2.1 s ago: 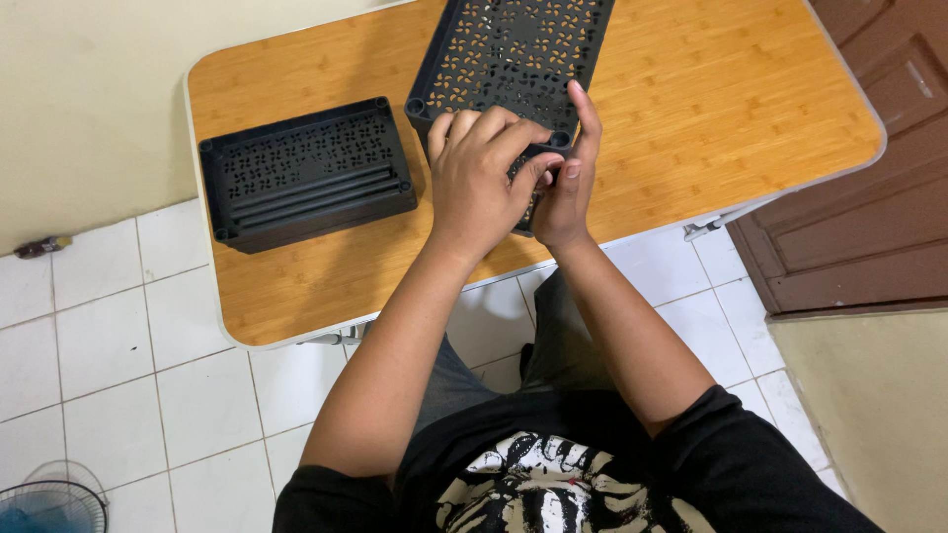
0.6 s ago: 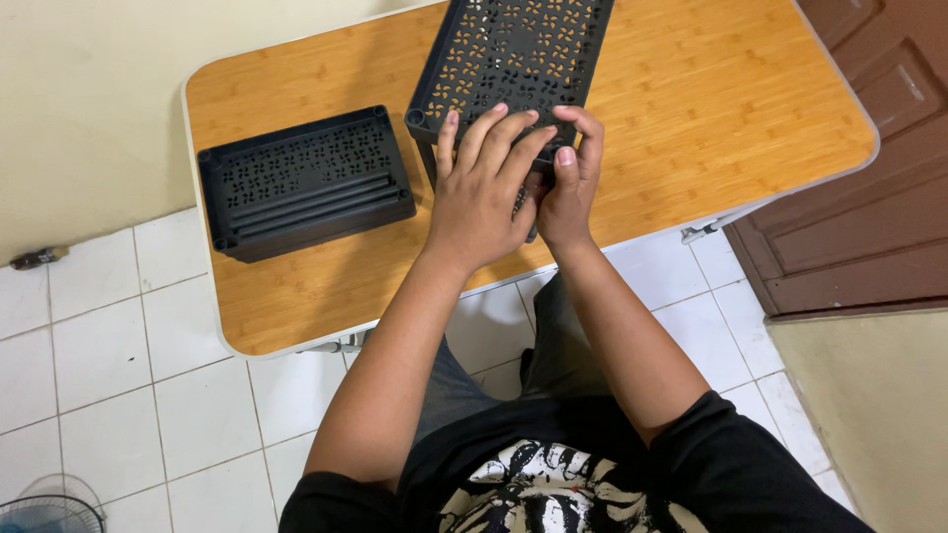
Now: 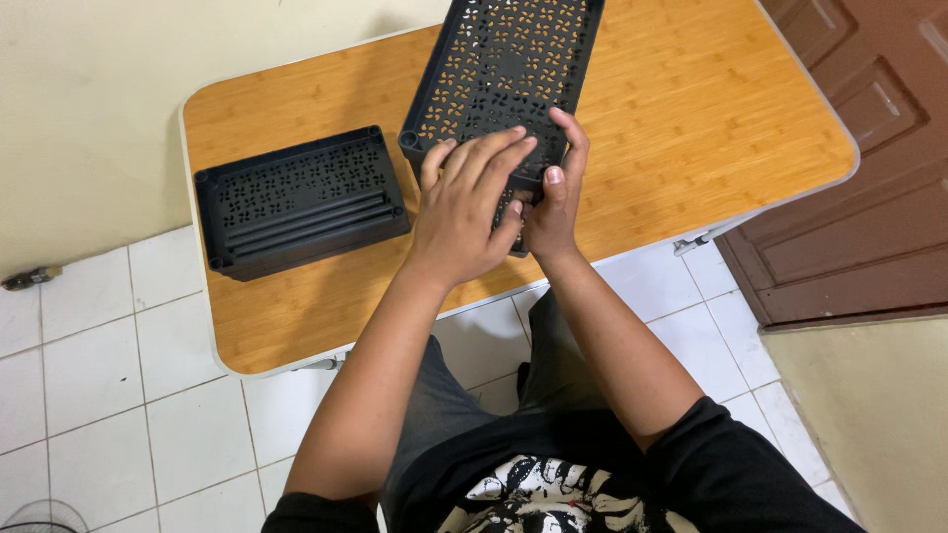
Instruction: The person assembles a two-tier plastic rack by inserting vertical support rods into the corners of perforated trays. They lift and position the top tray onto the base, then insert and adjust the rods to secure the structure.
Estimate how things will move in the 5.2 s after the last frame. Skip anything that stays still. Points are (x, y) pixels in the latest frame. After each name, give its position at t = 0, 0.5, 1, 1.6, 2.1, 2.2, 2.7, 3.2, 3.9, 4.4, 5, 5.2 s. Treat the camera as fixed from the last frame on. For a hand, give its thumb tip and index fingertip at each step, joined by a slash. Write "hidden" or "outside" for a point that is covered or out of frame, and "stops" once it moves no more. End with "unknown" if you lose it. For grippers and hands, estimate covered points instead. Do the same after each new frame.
black two-tier plastic rack: (504, 89) (509, 85) (511, 85) (516, 89) (517, 88) (517, 88) (517, 89) (535, 97) (532, 101) (526, 113) stops
left hand: (516, 209)/(528, 146) (505, 165)/(495, 133) (494, 148)/(491, 143) (398, 127)/(446, 153) (404, 142)/(443, 155) (405, 141)/(443, 158) (404, 141)/(437, 161) (402, 97)/(403, 105) (504, 189)/(487, 154) (416, 128)/(405, 103) (409, 122)/(410, 90) (409, 124)/(412, 93)
right hand: (557, 166)/(555, 115) (556, 164)/(555, 117) (558, 170)/(555, 127) (576, 183)/(564, 128) (567, 175)/(564, 133) (567, 173)/(563, 132) (565, 173)/(562, 133) (543, 178)/(549, 130) (636, 29)/outside (684, 77)/(674, 38) (676, 100)/(667, 52) (676, 105)/(666, 55)

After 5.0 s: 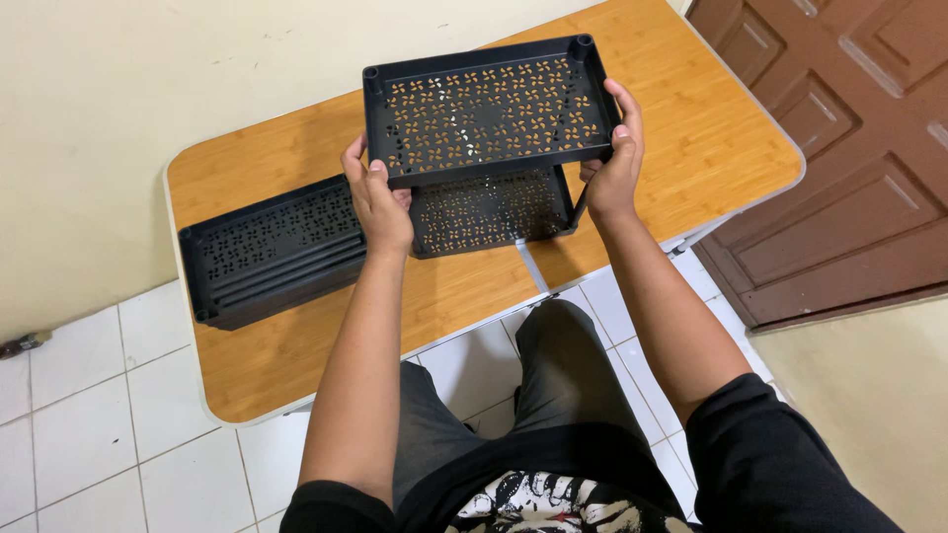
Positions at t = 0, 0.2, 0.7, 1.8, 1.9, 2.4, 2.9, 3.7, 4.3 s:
left hand: (374, 164)/(373, 134) (374, 165)/(375, 136) (375, 166)/(375, 139) (377, 139)/(379, 114) (379, 140)/(379, 116) (396, 166)/(355, 142) (391, 200)/(337, 169) (315, 251)/(258, 227) (235, 286)/(182, 272)
right hand: (620, 124)/(607, 83) (621, 129)/(606, 85) (617, 134)/(602, 87) (624, 104)/(606, 62) (624, 100)/(609, 57) (624, 107)/(633, 76) (604, 149)/(623, 115) (468, 213)/(479, 177) (352, 246)/(350, 215)

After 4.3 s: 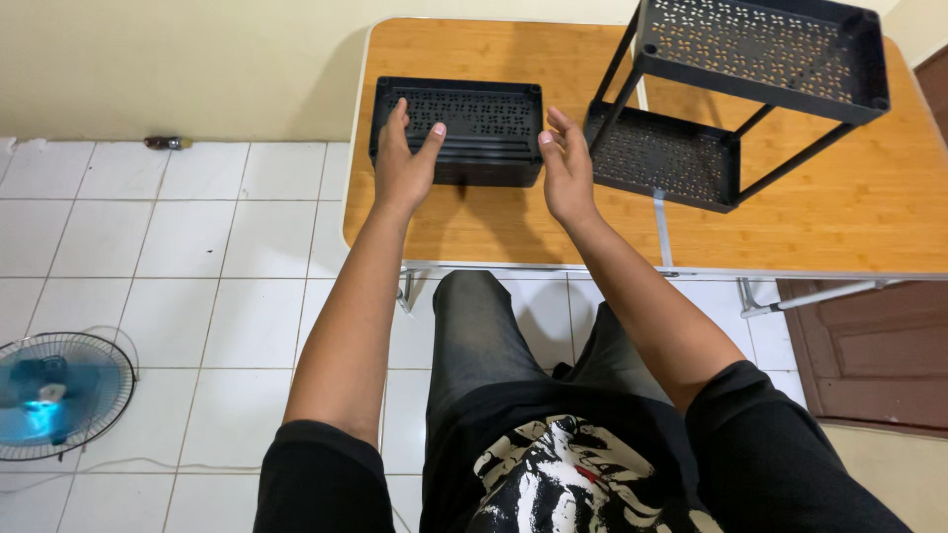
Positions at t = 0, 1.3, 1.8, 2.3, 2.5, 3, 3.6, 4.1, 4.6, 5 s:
black support rod: (461, 139) (455, 138) (458, 126) (456, 92) (464, 76) (546, 47) (596, 28) (547, 31) (551, 8) (623, 15)
left hand: (441, 126)/(399, 100) (405, 146)/(400, 127) (406, 138)/(404, 125) (407, 90)/(395, 73) (456, 80)/(454, 65) (577, 73)/(579, 53) (654, 68)/(651, 48) (601, 54)/(600, 38) (606, 52)/(603, 30) (658, 61)/(658, 35)
right hand: (545, 136)/(551, 111) (511, 143)/(505, 129) (518, 126)/(512, 111) (527, 111)/(527, 97) (539, 106)/(543, 89) (628, 106)/(637, 85) (682, 113)/(699, 83) (648, 129)/(673, 87) (652, 128)/(684, 115) (658, 134)/(697, 120)

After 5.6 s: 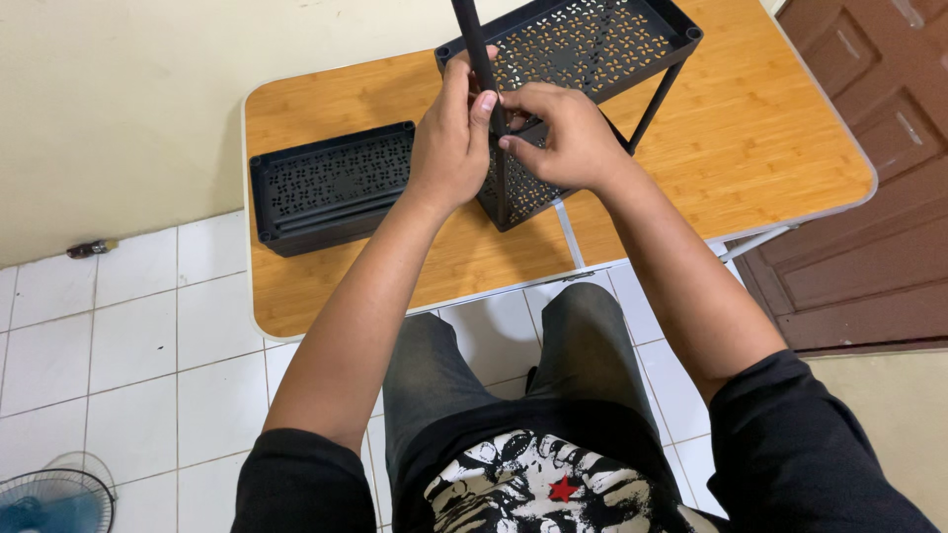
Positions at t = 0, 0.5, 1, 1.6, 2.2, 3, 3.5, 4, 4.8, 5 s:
black support rod: (476, 41) (495, 35) (504, 20) (499, 9) (510, 4) outside (511, 3) stops
left hand: (491, 91)/(487, 53) (499, 94)/(500, 72) (521, 69)/(530, 32) (534, 61)/(522, 47) (544, 58)/(516, 69) (491, 4)/(510, 55) (505, 24)/(534, 35) (563, 56)/(523, 55) (549, 55)/(506, 66) (548, 56)/(504, 67)
right hand: (503, 146)/(499, 106) (505, 142)/(508, 128) (517, 139)/(518, 123) (518, 144)/(508, 107) (519, 145)/(511, 115) (506, 136)/(507, 113) (507, 132)/(515, 117) (524, 132)/(515, 104) (502, 138)/(515, 116) (502, 138)/(510, 114)

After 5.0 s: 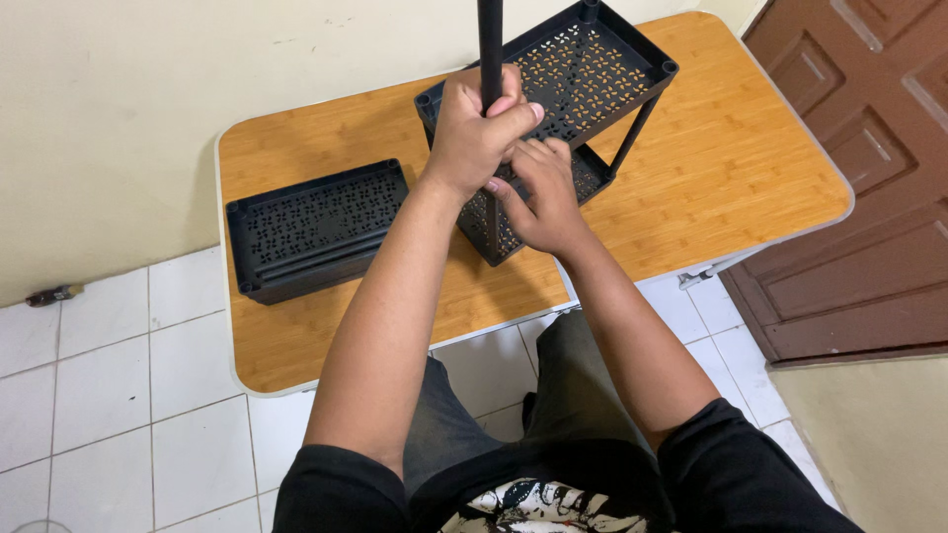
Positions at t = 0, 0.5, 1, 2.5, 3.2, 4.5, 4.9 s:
left hand: (532, 108)/(488, 121) (531, 104)/(495, 111) (528, 97)/(501, 121) (539, 90)/(511, 92) (546, 88)/(522, 79) (529, 92)/(494, 111) (530, 81)/(503, 89)
right hand: (489, 185)/(496, 160) (496, 180)/(496, 152) (501, 181)/(496, 163) (499, 177)/(493, 162) (491, 174)/(491, 157) (491, 174)/(496, 152) (493, 163)/(495, 139)

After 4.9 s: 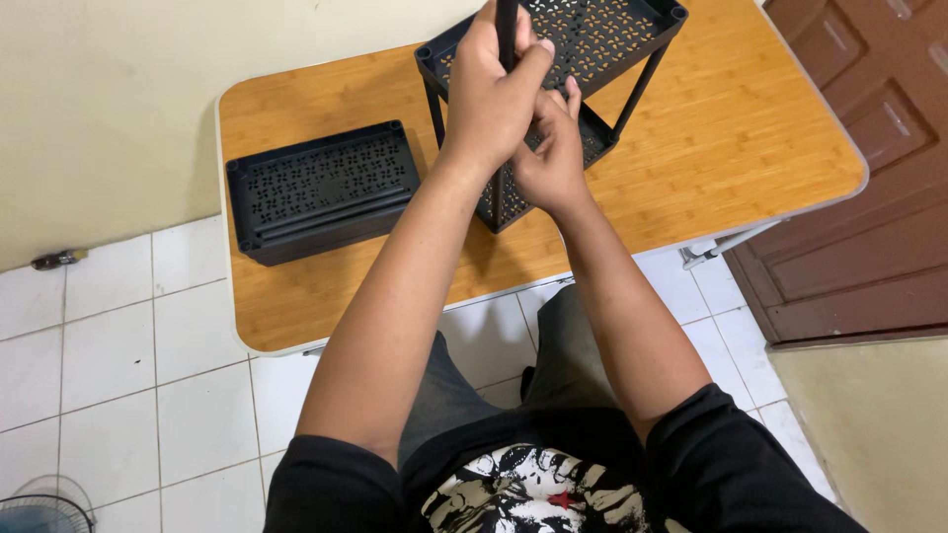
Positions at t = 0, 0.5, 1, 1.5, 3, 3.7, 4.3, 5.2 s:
black support rod: (507, 27) (505, 29) (502, 42) (499, 46) (500, 43) (503, 34) (502, 29) (513, 40)
left hand: (546, 39)/(517, 46) (550, 39)/(530, 18) (554, 30)/(522, 54) (545, 30)/(512, 59) (545, 48)/(518, 35) (545, 36)/(511, 60) (539, 44)/(502, 59) (565, 50)/(534, 28)

